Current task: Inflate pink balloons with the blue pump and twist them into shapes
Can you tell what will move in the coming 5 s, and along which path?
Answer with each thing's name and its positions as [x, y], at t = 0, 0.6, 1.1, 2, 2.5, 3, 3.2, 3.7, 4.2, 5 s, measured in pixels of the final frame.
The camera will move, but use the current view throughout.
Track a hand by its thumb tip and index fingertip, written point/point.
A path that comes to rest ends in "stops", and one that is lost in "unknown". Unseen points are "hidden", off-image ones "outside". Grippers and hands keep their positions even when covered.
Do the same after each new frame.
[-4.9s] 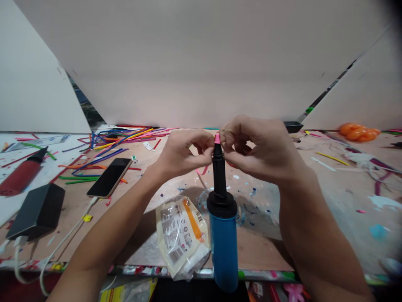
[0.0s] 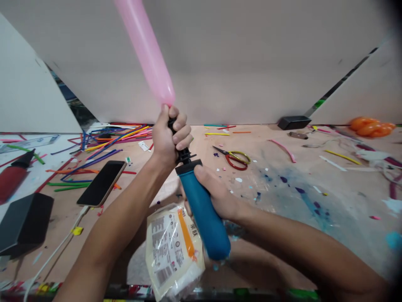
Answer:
blue hand pump: [200, 200] [198, 190] [198, 199] [189, 214] [189, 194] [197, 191] [199, 189] [269, 157] [269, 160] [269, 160]
long pink balloon: [144, 46] [133, 31] [150, 42] [154, 34] [170, 60] [176, 65] [180, 59] [268, 95] [260, 128] [315, 113]
left hand: [170, 107]/[176, 118] [164, 99]/[173, 114] [174, 115]/[176, 121] [176, 133]/[170, 136] [183, 139]/[178, 142] [182, 142]/[180, 144] [178, 139]/[176, 141] [180, 147]/[176, 155] [181, 149]/[178, 156] [201, 160]/[196, 169]
right hand: [192, 162]/[185, 184] [192, 159]/[185, 174] [190, 158]/[183, 184] [188, 174]/[176, 199] unknown

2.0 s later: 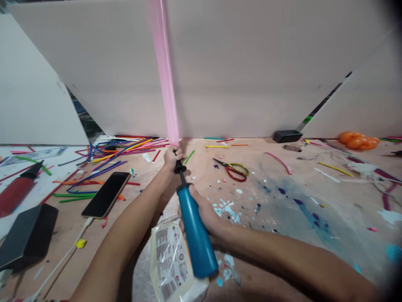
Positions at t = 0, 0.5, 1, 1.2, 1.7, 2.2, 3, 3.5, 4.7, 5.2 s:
blue hand pump: [193, 222] [193, 204] [201, 199] [203, 198] [267, 168] [264, 173] stops
long pink balloon: [165, 67] [176, 86] [181, 89] [185, 84] [261, 114] [256, 142] [302, 131] [304, 109] [270, 86] [250, 78]
red and yellow scissors: [233, 169] [233, 169] [233, 169] [233, 169] [233, 169] [233, 169] [233, 169] [233, 169] [221, 173] [246, 156]
left hand: [179, 146]/[175, 149] [186, 151]/[181, 153] [185, 154]/[183, 156] [181, 151]/[180, 153] [183, 159]/[179, 166] [184, 160]/[180, 167] [202, 171]/[198, 180] [203, 171]/[198, 180] [189, 159]/[185, 165] [185, 158]/[181, 163]

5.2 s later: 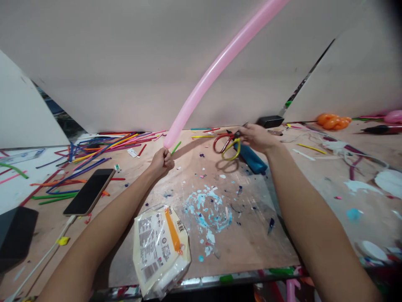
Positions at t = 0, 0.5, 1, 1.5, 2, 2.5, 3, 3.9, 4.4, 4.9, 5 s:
long pink balloon: [221, 63] [242, 66] [267, 86] [254, 112] [255, 102] [254, 102] [252, 97] [194, 92] [168, 91] [121, 91] [103, 97]
red and yellow scissors: [229, 143] [307, 134] stops
left hand: [168, 149]/[164, 155] [171, 150]/[167, 155] [190, 162]/[181, 171] [189, 166]/[180, 172] [190, 164]/[184, 174] [190, 164]/[185, 174] [191, 165]/[185, 173] [188, 173]/[195, 160] [176, 167]/[181, 149] [170, 146]/[167, 147] [167, 146]/[165, 151]

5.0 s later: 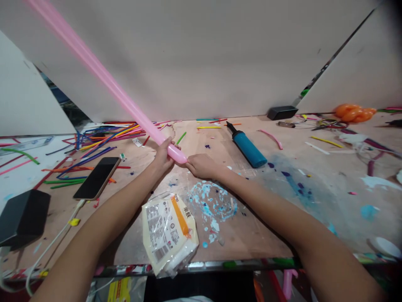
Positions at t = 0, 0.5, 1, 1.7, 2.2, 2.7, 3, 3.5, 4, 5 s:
long pink balloon: [107, 80] [121, 107] [128, 110] [139, 121] [150, 132] [161, 141] [175, 156] [176, 148] [180, 137] [178, 159]
right hand: [186, 164]/[190, 167] [186, 165]/[189, 166] [186, 165]/[188, 166] [185, 165]/[188, 165] [185, 165]/[188, 166] [184, 165]/[188, 167] [185, 164]/[188, 166] [193, 155]/[198, 161] [199, 155]/[197, 159] [197, 168]/[198, 163]

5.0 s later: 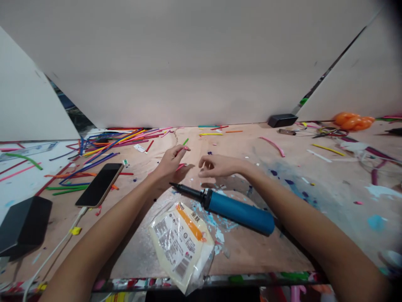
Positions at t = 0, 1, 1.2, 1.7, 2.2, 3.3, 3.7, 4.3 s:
blue hand pump: [231, 209] [234, 207] [234, 207] [233, 207] [213, 231] [228, 255] [229, 256] [230, 257]
long pink balloon: [181, 167] [183, 164] [185, 166] [183, 166] [181, 157] [198, 172] [202, 173] [208, 178]
left hand: [185, 149]/[190, 151] [185, 156]/[188, 155] [186, 158]/[190, 157] [187, 155]/[190, 158] [190, 145]/[192, 153] [224, 134]/[212, 148] [215, 132]/[197, 132] [233, 148]/[229, 140]
right hand: [200, 176]/[201, 170] [194, 158]/[192, 171] [193, 159]/[192, 171] [193, 158]/[192, 170] [190, 159]/[188, 170] [229, 153]/[233, 144] [230, 154]/[244, 146] [231, 153]/[245, 143]

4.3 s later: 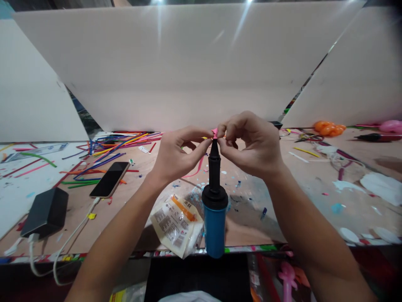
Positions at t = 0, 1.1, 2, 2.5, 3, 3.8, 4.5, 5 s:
blue hand pump: [215, 210] [212, 211] [207, 199] [207, 184] [207, 206] [198, 234] [202, 236] [193, 233]
long pink balloon: [202, 161] [210, 143] [188, 128] [172, 146] [169, 140] [169, 125] [161, 101] [143, 53]
left hand: [216, 142]/[214, 138] [204, 154]/[205, 154] [188, 121]/[194, 127] [186, 135]/[190, 138] [179, 142]/[176, 144] [182, 132]/[188, 133] [172, 118]/[175, 126] [171, 103]/[173, 111]
right hand: [215, 146]/[222, 139] [223, 155]/[223, 155] [205, 151]/[206, 137] [200, 170]/[198, 177] [202, 189]/[194, 211] [205, 223]/[187, 243] [221, 251]/[195, 246] [207, 256]/[192, 224]

